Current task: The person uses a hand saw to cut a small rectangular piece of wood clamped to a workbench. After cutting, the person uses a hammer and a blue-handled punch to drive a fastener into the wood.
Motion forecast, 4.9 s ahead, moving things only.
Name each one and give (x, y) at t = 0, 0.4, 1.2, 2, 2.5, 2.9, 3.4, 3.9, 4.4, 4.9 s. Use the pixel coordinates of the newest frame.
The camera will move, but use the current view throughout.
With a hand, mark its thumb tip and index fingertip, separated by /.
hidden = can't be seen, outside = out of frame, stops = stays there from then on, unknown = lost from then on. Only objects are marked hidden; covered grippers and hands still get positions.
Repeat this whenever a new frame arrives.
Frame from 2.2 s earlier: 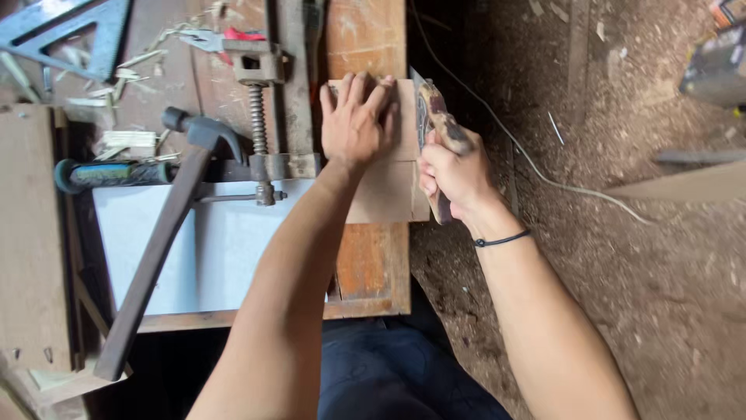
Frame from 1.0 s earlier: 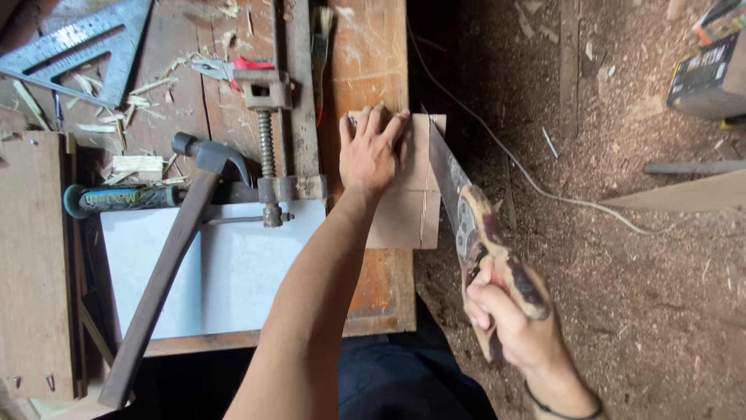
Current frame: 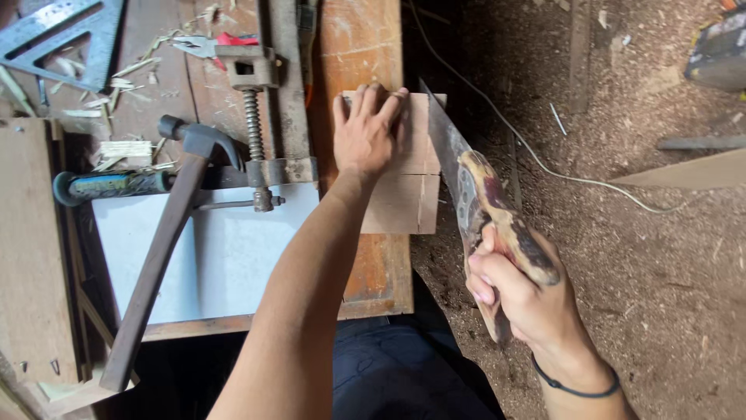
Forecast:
hand saw with wooden handle: (470, 183) (448, 149) (432, 140) (429, 150) (455, 161) (453, 138) (435, 136) (435, 153) (438, 128) (428, 132)
left hand: (403, 121)/(402, 92) (389, 111)/(389, 79) (390, 122)/(391, 90) (396, 116)/(394, 87) (391, 111)/(391, 82) (391, 112)/(392, 82) (395, 115)/(395, 81) (396, 116)/(395, 83) (391, 112)/(392, 77) (392, 106)/(390, 74)
right hand: (480, 262)/(492, 263) (451, 203)/(464, 199) (427, 184)/(440, 182) (415, 223)/(428, 230) (456, 228)/(465, 226) (453, 180)/(464, 177) (430, 189)/(443, 189) (418, 225)/(429, 229) (427, 178)/(440, 181) (414, 205)/(422, 207)

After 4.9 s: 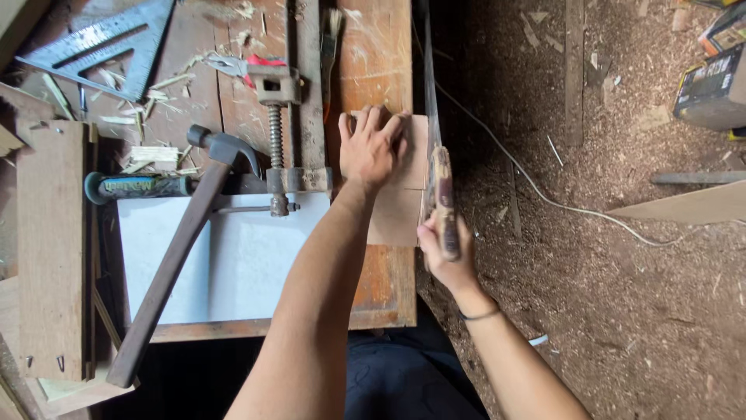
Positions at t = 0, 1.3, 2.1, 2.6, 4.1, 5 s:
hand saw with wooden handle: (438, 161) (454, 178) (443, 159) (450, 162) (453, 174) (444, 178)
left hand: (404, 137)/(403, 109) (396, 125)/(393, 103) (408, 134)/(408, 106) (405, 136)/(404, 108) (403, 127)/(404, 105) (399, 142)/(404, 115)
right hand: (424, 227)/(431, 230) (456, 252)/(466, 253) (437, 214)/(443, 214) (447, 225)/(455, 228) (438, 219)/(451, 220) (438, 233)/(435, 231)

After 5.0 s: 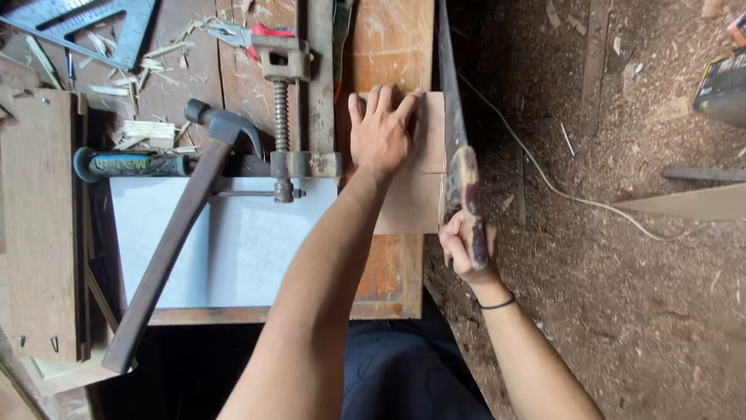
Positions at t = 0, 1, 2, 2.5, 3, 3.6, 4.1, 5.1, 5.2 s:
hand saw with wooden handle: (460, 157) (450, 150) (485, 168) (447, 144) (492, 152) (466, 145) (487, 180) (454, 133) (460, 139)
small rectangular plywood piece: (406, 165) (402, 163) (401, 153) (391, 157) (404, 158) (405, 154) stops
left hand: (409, 116)/(415, 85) (399, 115)/(407, 85) (412, 101)/(411, 77) (406, 104)/(409, 79) (418, 106)/(421, 82) (414, 105)/(416, 78) (403, 106)/(420, 74) (416, 100)/(420, 76) (417, 101)/(421, 76)
right hand: (451, 217)/(449, 215) (443, 221)/(447, 227) (487, 242)/(500, 243) (453, 200)/(453, 205) (496, 223)/(509, 217) (459, 215)/(464, 219) (480, 244)/(495, 243) (432, 210)/(437, 212) (439, 222)/(445, 226)

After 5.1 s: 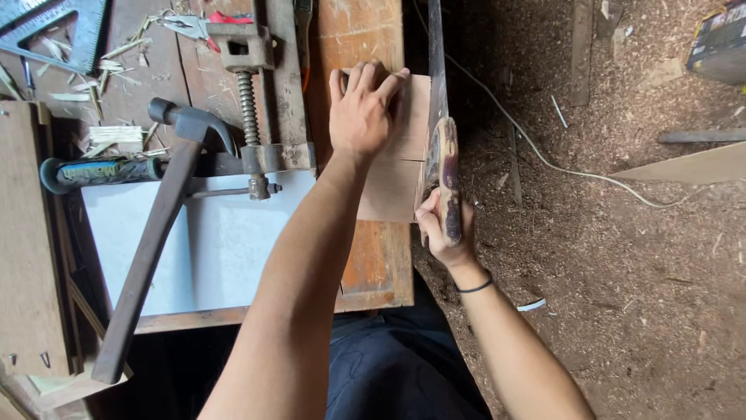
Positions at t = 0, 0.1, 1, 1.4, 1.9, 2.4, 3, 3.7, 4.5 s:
hand saw with wooden handle: (441, 131) (446, 136) (449, 128) (466, 139) (432, 170) (460, 131) (440, 126) (460, 161) (442, 115)
left hand: (401, 99)/(403, 74) (402, 100)/(404, 74) (385, 105)/(403, 77) (393, 99)/(399, 75) (383, 91)/(398, 69) (390, 92)/(394, 69) (392, 96)/(397, 69) (394, 100)/(394, 69) (400, 102)/(404, 78)
right hand: (423, 210)/(429, 212) (431, 222)/(437, 226) (432, 214)/(437, 217) (465, 182)/(480, 178) (409, 246)/(417, 220) (454, 195)/(470, 194) (437, 197)/(440, 196) (459, 232)/(468, 233) (434, 167)/(446, 170)

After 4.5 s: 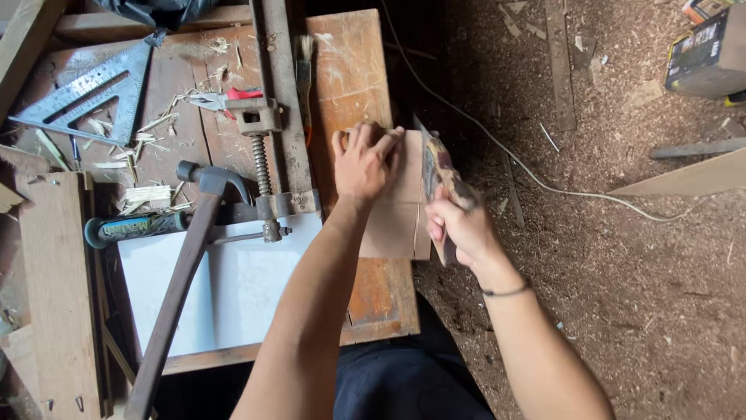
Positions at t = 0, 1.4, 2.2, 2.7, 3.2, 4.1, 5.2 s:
hand saw with wooden handle: (434, 163) (431, 159) (424, 147) (419, 129) (415, 131) (403, 120) (151, 105)
small rectangular plywood piece: (386, 194) (386, 192) (385, 193) (385, 199) (384, 216) (387, 226) (391, 204)
left hand: (397, 154)/(399, 133) (390, 147)/(389, 126) (388, 149)/(387, 129) (384, 156)/(382, 135) (388, 178)/(389, 160) (380, 182)/(378, 159) (187, 178)/(203, 171)
right hand: (431, 208)/(442, 211) (427, 218)/(438, 218) (427, 175)/(438, 172) (417, 117)/(423, 118) (411, 103)/(426, 109) (418, 214)/(421, 203) (208, 194)/(200, 186)

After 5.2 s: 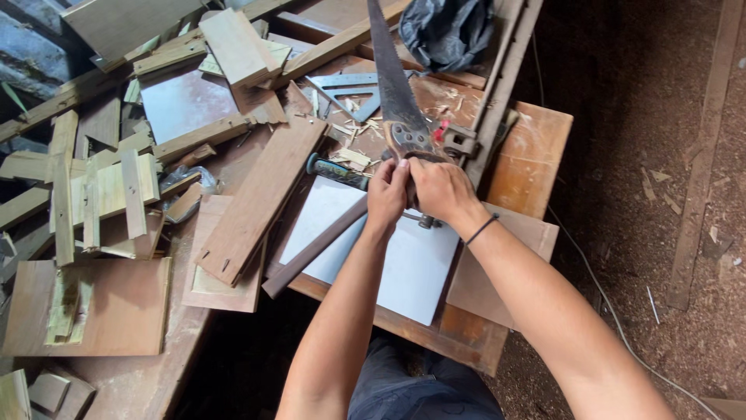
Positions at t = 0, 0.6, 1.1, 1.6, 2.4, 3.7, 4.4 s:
hand saw with wooden handle: (401, 117) (359, 98) (357, 104) stops
claw hammer with wooden handle: (356, 216) (365, 207) (391, 229) (449, 227) (516, 269) (544, 285) (515, 285)
blue-handled chisel: (364, 182) (364, 182) (364, 182) (369, 180) (415, 183) (506, 235) (489, 235)
left hand: (404, 162)/(411, 165) (354, 126)/(362, 127) (362, 162)/(367, 155) (366, 186)/(363, 178) (401, 181)/(385, 188) (514, 266)/(509, 254) (492, 265)/(490, 248)
right hand: (417, 176)/(415, 169) (355, 206)/(387, 200) (389, 212)/(399, 206) (436, 221)/(450, 198) (505, 257)/(527, 239) (538, 269)/(566, 261) (504, 277)/(525, 257)

